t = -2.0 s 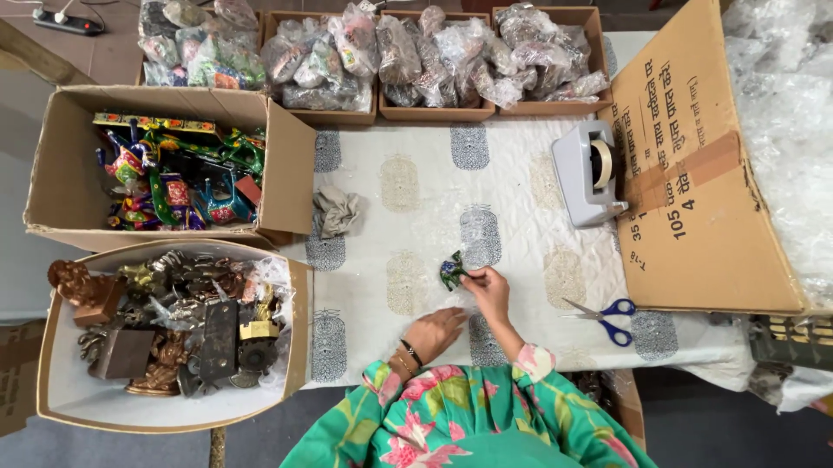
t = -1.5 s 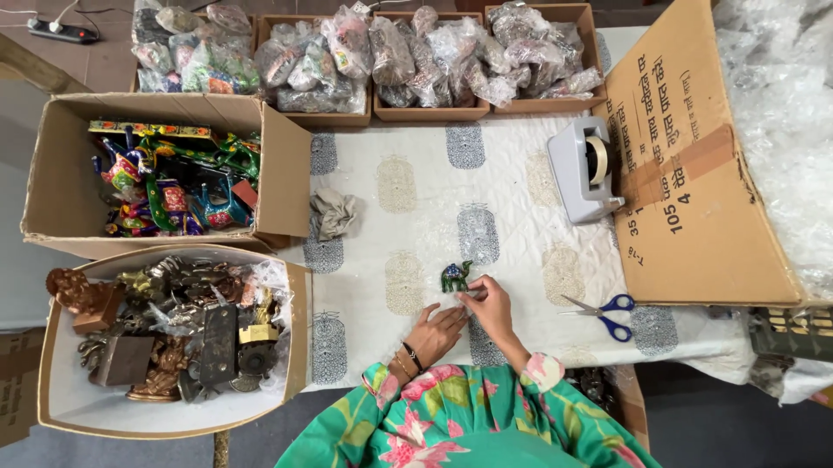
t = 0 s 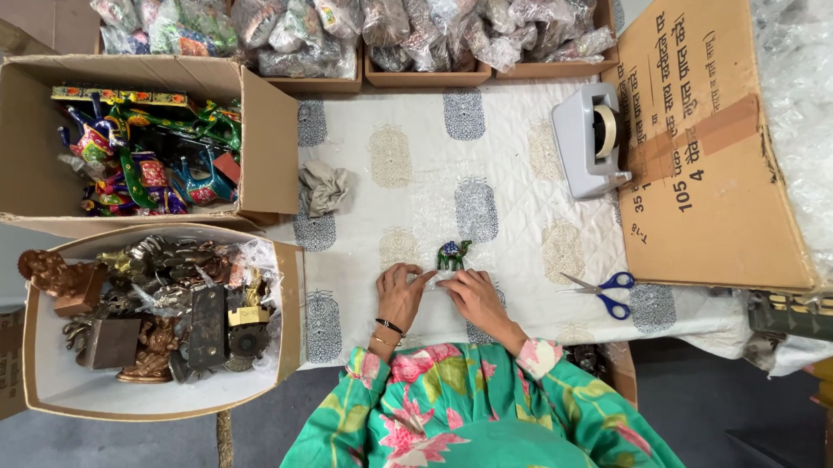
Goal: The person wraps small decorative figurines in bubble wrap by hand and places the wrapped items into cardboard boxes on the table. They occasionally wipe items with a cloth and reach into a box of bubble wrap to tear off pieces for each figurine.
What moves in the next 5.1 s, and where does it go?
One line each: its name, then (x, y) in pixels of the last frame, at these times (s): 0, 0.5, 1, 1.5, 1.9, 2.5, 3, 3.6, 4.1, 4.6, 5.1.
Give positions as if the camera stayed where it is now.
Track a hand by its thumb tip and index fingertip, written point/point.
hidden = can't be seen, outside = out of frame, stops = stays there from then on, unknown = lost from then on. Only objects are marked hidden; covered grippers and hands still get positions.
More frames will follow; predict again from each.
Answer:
clear bubble wrap sheet: (449, 239) (449, 241) (451, 242) (453, 241) (452, 242) (452, 242) (452, 241) (450, 239) (451, 235) (448, 232) (439, 207)
left hand: (421, 288)/(433, 272) (418, 288)/(435, 270) (420, 291)/(431, 269) (438, 303)/(434, 297) (429, 291)/(425, 292) (433, 293)/(429, 292) (433, 294)/(432, 289) (436, 309)/(435, 307) (438, 313)/(437, 311) (434, 314)/(435, 306) (425, 298)/(427, 283)
right hand: (448, 293)/(440, 285) (453, 292)/(442, 290) (451, 295)/(450, 287) (453, 297)/(443, 289) (452, 301)/(441, 294) (438, 297)/(442, 292) (440, 287)/(443, 286) (438, 290)/(441, 287) (438, 289)/(441, 285) (454, 267)/(455, 265) (426, 216)/(436, 181)

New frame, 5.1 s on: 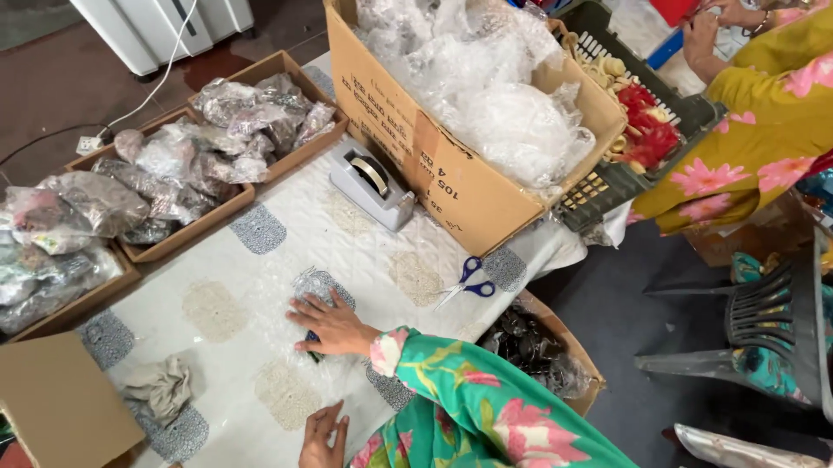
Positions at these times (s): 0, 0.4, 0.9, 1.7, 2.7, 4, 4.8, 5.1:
clear bubble wrap sheet: (306, 331) (331, 315) (329, 328) (325, 339) stops
blue-handled scissors: (462, 285) (462, 285) (475, 312) (431, 359) (384, 371) (386, 376) (429, 332) (452, 304)
left hand: (346, 419)/(340, 403) (367, 417)/(353, 386) (358, 420)/(347, 394) (356, 427)/(345, 400) (364, 431)/(351, 403) (279, 436)/(261, 428) (242, 460)/(240, 459) (247, 432)/(244, 434)
right hand: (297, 349)/(289, 313) (334, 299)/(331, 279) (483, 316)/(478, 301) (451, 364)/(444, 355) (401, 363)/(407, 354) (409, 386)/(399, 356) (448, 329)/(444, 316) (470, 307)/(473, 300)

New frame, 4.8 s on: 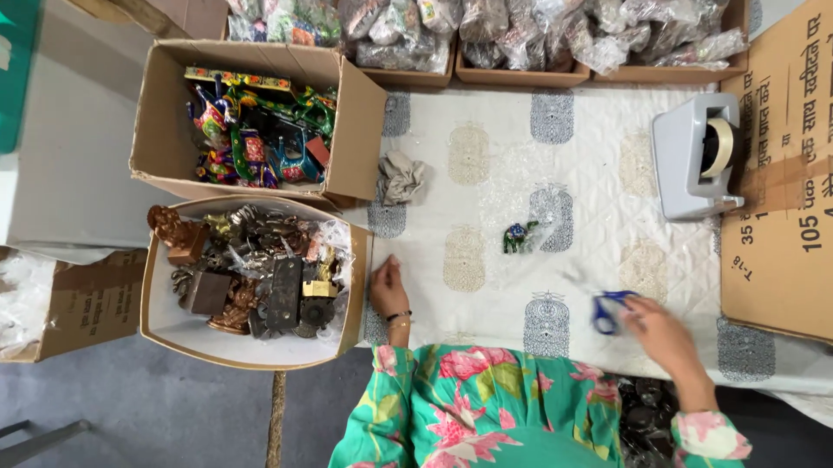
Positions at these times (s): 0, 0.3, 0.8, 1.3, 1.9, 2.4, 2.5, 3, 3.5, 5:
small green and blue camel figurine: (519, 235) (519, 235) (519, 235) (519, 235) (519, 235) (516, 243) (516, 240) (519, 238) (515, 245) (518, 253)
clear bubble wrap sheet: (519, 222) (519, 222) (519, 222) (519, 222) (522, 228) (520, 231) (519, 228) (523, 226) (518, 231) (517, 250)
blue-handled scissors: (599, 299) (642, 296) (647, 299) (647, 288) stops
left hand: (394, 260)/(391, 258) (409, 246)/(405, 245) (414, 241)/(386, 225) (519, 285)/(522, 256) (500, 267)/(501, 261) (501, 239)/(496, 235) (500, 236)/(496, 234) (513, 258)/(518, 235) (505, 261)/(515, 230) (504, 258)/(501, 253)
right hand: (624, 314)/(627, 300) (662, 315)/(671, 312) (665, 316)/(675, 317) (568, 290)/(586, 256) (540, 278)/(543, 271) (531, 244)/(539, 247) (534, 239)/(538, 245) (532, 239)/(536, 236) (514, 261)/(521, 227) (527, 258)/(539, 248)

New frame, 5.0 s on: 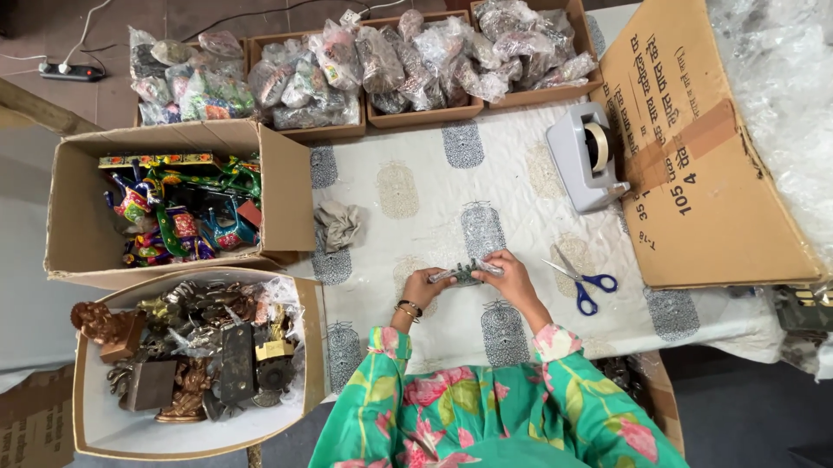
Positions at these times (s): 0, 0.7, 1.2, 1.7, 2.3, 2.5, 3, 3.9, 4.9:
left hand: (454, 281)/(450, 277) (435, 261)/(439, 258) unknown
right hand: (473, 276)/(482, 265) (474, 271)/(485, 269) (477, 269)/(488, 268) (478, 268)/(489, 265) (481, 268)/(484, 261) (486, 264)/(492, 258) (473, 295)/(478, 256) (478, 265)/(481, 252) (467, 257)/(491, 267)

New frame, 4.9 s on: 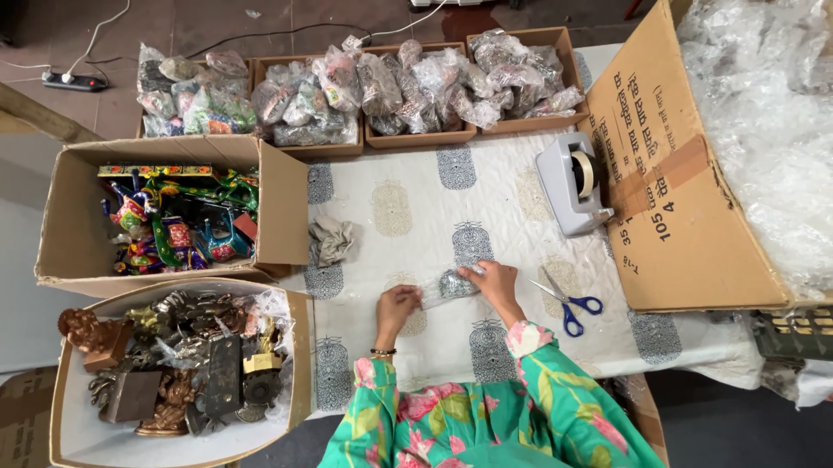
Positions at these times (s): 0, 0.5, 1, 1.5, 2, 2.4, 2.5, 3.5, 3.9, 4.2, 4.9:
left hand: (417, 290)/(414, 288) (443, 271)/(428, 258) (447, 267)/(441, 268) (456, 280)/(443, 261) (452, 280)/(447, 268) (453, 279)/(447, 268) (453, 279)/(448, 269) (423, 286)/(420, 273) (450, 279)/(448, 264) (452, 280)/(449, 272) (453, 304)/(456, 271)
right hand: (458, 270)/(481, 281) (457, 269)/(476, 278) (457, 269)/(478, 280) (459, 269)/(477, 278) (472, 260)/(477, 236) (457, 274)/(455, 264) (458, 275)/(458, 268) (450, 290)/(449, 272) (452, 292)/(452, 271) (458, 289)/(459, 262) (468, 277)/(467, 272)

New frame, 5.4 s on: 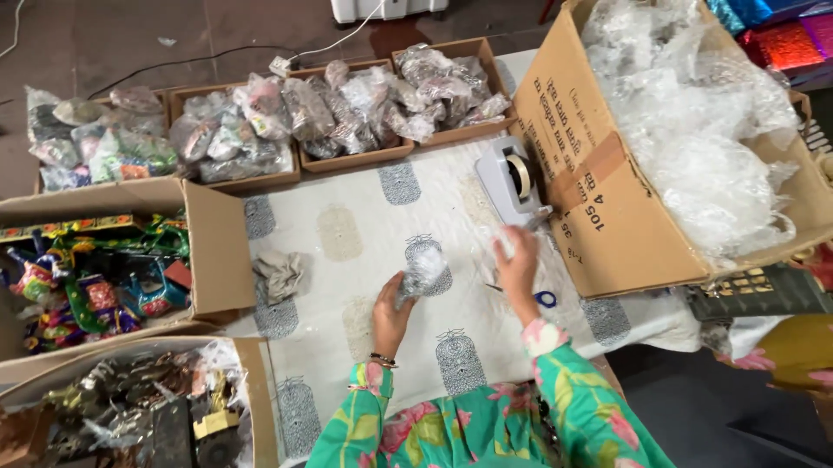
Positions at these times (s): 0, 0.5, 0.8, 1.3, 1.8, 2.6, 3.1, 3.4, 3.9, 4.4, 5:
small green and blue camel figurine: (416, 278) (413, 284) (414, 284) (416, 284) (416, 284) (413, 284) (412, 281) (411, 283) (415, 285) (406, 289) (405, 292)
clear bubble wrap sheet: (423, 270) (421, 278) (422, 278) (424, 277) (422, 279) (420, 278) (418, 276) (418, 277) (421, 279) (407, 288) (406, 290)
small piece of clear tape: hidden hidden hidden hidden hidden (539, 208) (540, 210) (538, 211) (546, 259) (413, 272) (409, 277)
right hand: (492, 241)/(499, 227) (526, 209)/(536, 204) (530, 207)/(535, 206) (533, 204)/(538, 205) (533, 206)/(548, 197) (536, 213)/(551, 213) (538, 217)/(550, 215) (535, 217)/(549, 214) (536, 256)/(548, 255) (410, 272)/(419, 266) (406, 271)/(421, 269)

